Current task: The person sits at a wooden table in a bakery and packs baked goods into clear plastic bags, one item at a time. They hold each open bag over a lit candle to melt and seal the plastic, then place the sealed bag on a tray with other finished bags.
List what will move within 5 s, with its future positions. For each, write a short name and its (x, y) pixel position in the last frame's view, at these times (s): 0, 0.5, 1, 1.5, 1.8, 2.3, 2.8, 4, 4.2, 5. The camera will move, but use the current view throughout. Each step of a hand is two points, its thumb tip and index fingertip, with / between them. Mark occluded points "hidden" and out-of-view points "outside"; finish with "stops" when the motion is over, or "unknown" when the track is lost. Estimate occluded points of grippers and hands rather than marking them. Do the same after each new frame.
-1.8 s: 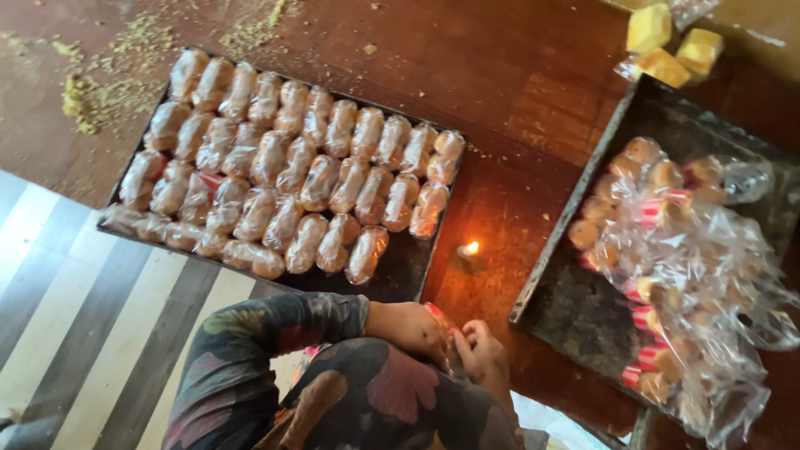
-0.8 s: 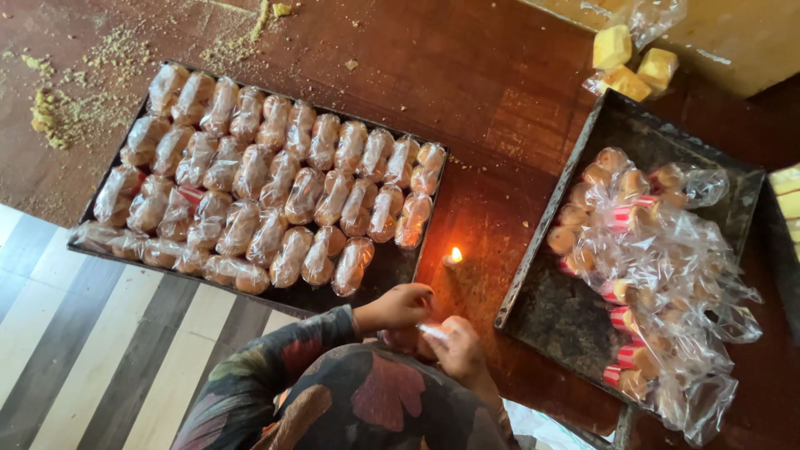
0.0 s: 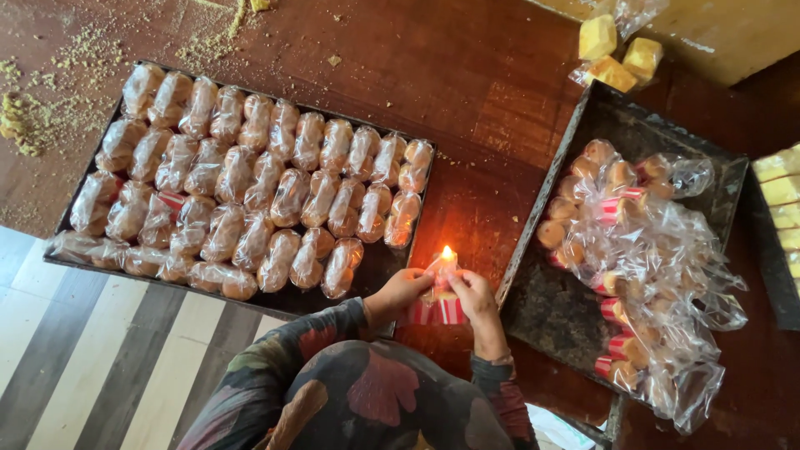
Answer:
bagged pair of cupcakes in red striped cups: (436, 300) (439, 296) (437, 296) (421, 300) (413, 303) (378, 268) (369, 248) (366, 264) stops
bagged pair of cupcakes in red striped cups: (560, 244) (560, 244) (560, 244) (560, 244) (560, 244) (560, 244) (571, 249) (450, 338) (442, 338) (437, 328)
left hand: (434, 274)/(440, 285) (434, 267)/(442, 278) (431, 285)/(441, 294) (427, 322)/(421, 319) (405, 305)/(398, 306) (361, 297)/(363, 286) (379, 272)/(387, 259) (425, 343)/(441, 319) (415, 345)/(412, 340) (427, 335)/(435, 313)
right hand: (449, 276)/(443, 280) (455, 266)/(447, 272) (450, 288)/(452, 291) (434, 296)/(443, 296) (444, 291)/(446, 288) (531, 312)/(534, 309) (586, 276)/(591, 272) (460, 343)/(470, 341) (457, 331)/(456, 335) (439, 339)/(434, 332)

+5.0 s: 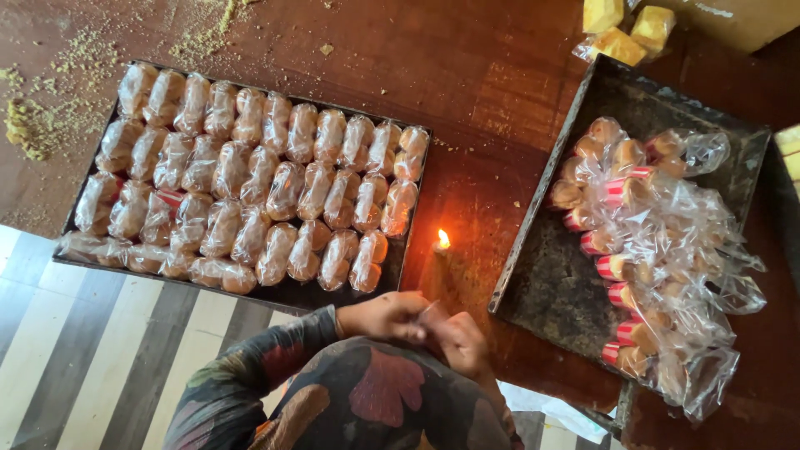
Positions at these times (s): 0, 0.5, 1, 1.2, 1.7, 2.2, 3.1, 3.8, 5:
bagged pair of cupcakes in red striped cups: (434, 324) (432, 319) (430, 308) (430, 298) (437, 291) (439, 289) (435, 307) (431, 281) (379, 231)
left hand: (424, 330)/(432, 308) (425, 313)/(430, 306) (429, 288)/(429, 300) (433, 273)/(433, 287) (434, 261)/(439, 276) (432, 264)/(439, 278) (433, 327)/(429, 324) (390, 283)/(389, 270) (365, 271)/(375, 238)
right hand: (438, 334)/(434, 326) (426, 313)/(432, 307) (468, 256)/(480, 251) (442, 275)/(437, 273) (451, 264)/(448, 267) (453, 267)/(450, 270) (446, 292)/(452, 287) (435, 287)/(461, 266) (381, 248)/(397, 226)

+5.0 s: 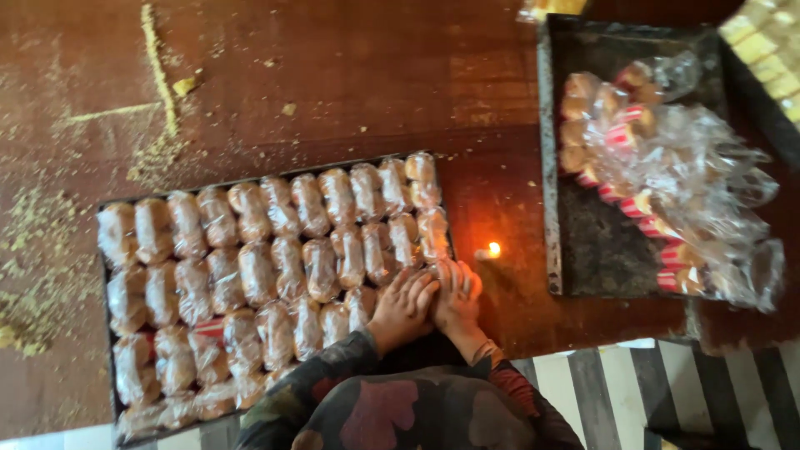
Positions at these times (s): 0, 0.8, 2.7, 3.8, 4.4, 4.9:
bagged pair of cupcakes in red striped cups: (446, 278) (436, 287) (486, 299) stops
bagged pair of cupcakes in red striped cups: (690, 281) (684, 270) hidden (576, 344) (540, 348) (536, 344)
left hand: (436, 314)/(435, 281) (431, 306)/(433, 280) (474, 329)/(467, 290) (567, 380)/(568, 354) (549, 379)/(558, 369) (533, 359)/(535, 332)
right hand: (436, 284)/(444, 258) (675, 269)/(700, 262) unknown

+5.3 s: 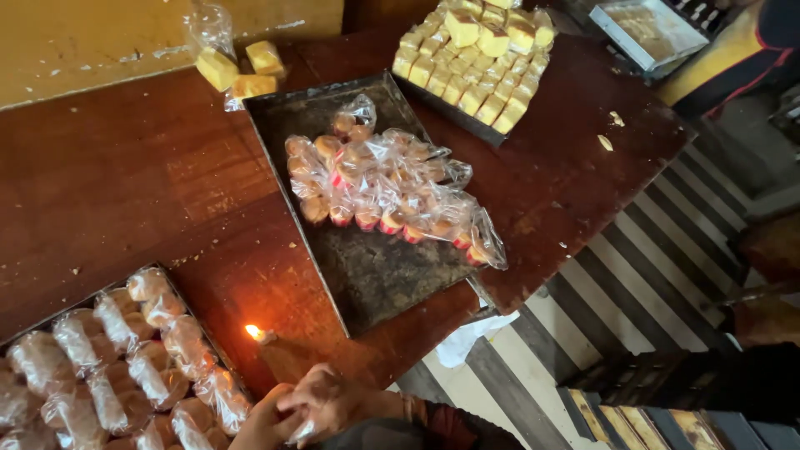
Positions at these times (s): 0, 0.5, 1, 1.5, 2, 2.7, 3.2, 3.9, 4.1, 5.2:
bagged pair of cupcakes in red striped cups: (300, 425) (301, 411) (307, 403) (307, 365) (295, 359) (287, 357) (284, 384) outside outside outside
left hand: (299, 406)/(303, 398) (306, 414)/(310, 405) (294, 398)/(300, 394) (290, 368)/(295, 362) (273, 357)/(287, 357) (265, 365)/(276, 366) (301, 411)/(293, 407) outside outside outside
right hand: (299, 439)/(295, 417) (304, 413)/(305, 400) (304, 392)/(311, 386) (306, 356)/(308, 358) (292, 333)/(294, 337) (291, 343)/(295, 344) (295, 363)/(302, 346) (310, 343)/(306, 340) (315, 349)/(310, 345) (345, 334)/(341, 328)

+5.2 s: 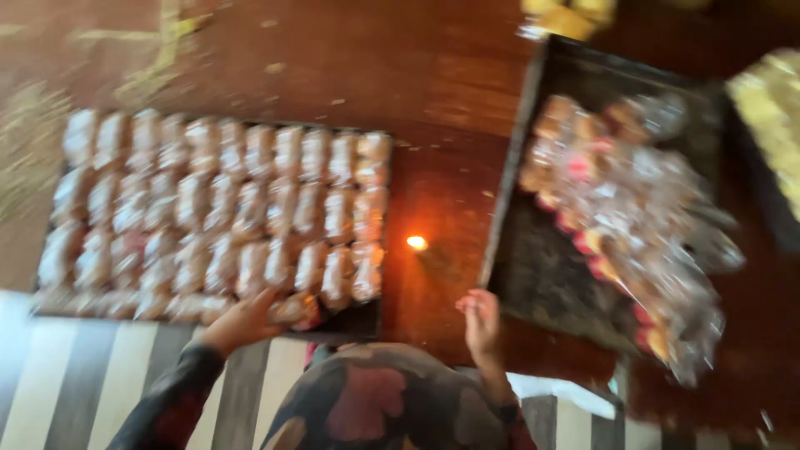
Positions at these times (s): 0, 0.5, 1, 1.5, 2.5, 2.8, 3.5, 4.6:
bagged pair of cupcakes in red striped cups: (289, 310) (268, 310) (247, 306) hidden hidden hidden hidden (265, 305)
bagged pair of cupcakes in red striped cups: (661, 331) hidden hidden hidden (663, 324) (665, 333) (445, 332) (433, 330)
left hand: (285, 327)/(281, 295) (272, 317)/(265, 303) (312, 317)/(312, 294) (317, 319)/(308, 283) (296, 290)/(290, 246) (300, 295)/(294, 255) (420, 340)/(433, 330) (417, 351)/(432, 353)
right hand: (471, 301)/(471, 293) (484, 284)/(482, 278) (478, 277)/(476, 271) (482, 280)/(479, 273) (659, 347)/(681, 348) (685, 352)/(691, 352) (439, 370)/(447, 361) (438, 337)/(438, 323)

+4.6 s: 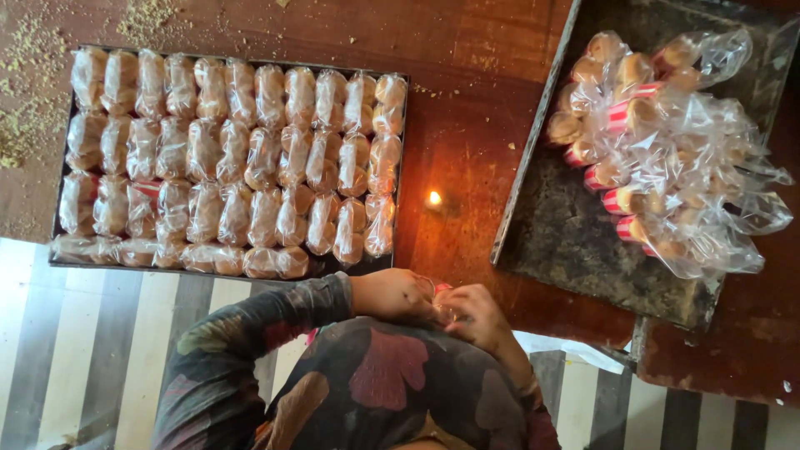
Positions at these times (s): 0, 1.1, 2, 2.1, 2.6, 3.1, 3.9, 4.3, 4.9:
bagged pair of cupcakes in red striped cups: (441, 304) (422, 293) (433, 249) (433, 249) (417, 273) (398, 270) (366, 284) (366, 286) (371, 277)
left hand: (425, 323)/(440, 326) (409, 286)/(410, 283) (426, 216)/(428, 233) (427, 216)/(429, 232) (401, 258)/(413, 257) (391, 306)/(386, 301) (354, 285)/(344, 268) (360, 298)/(357, 268) (357, 284)/(351, 269)
right hand: (447, 308)/(449, 294) (431, 276)/(435, 268) (454, 217)/(446, 227) (455, 217)/(447, 227) (438, 252)/(440, 255) (408, 259)/(416, 254) (379, 302)/(371, 262) (377, 305)/(365, 265) (367, 294)/(369, 258)

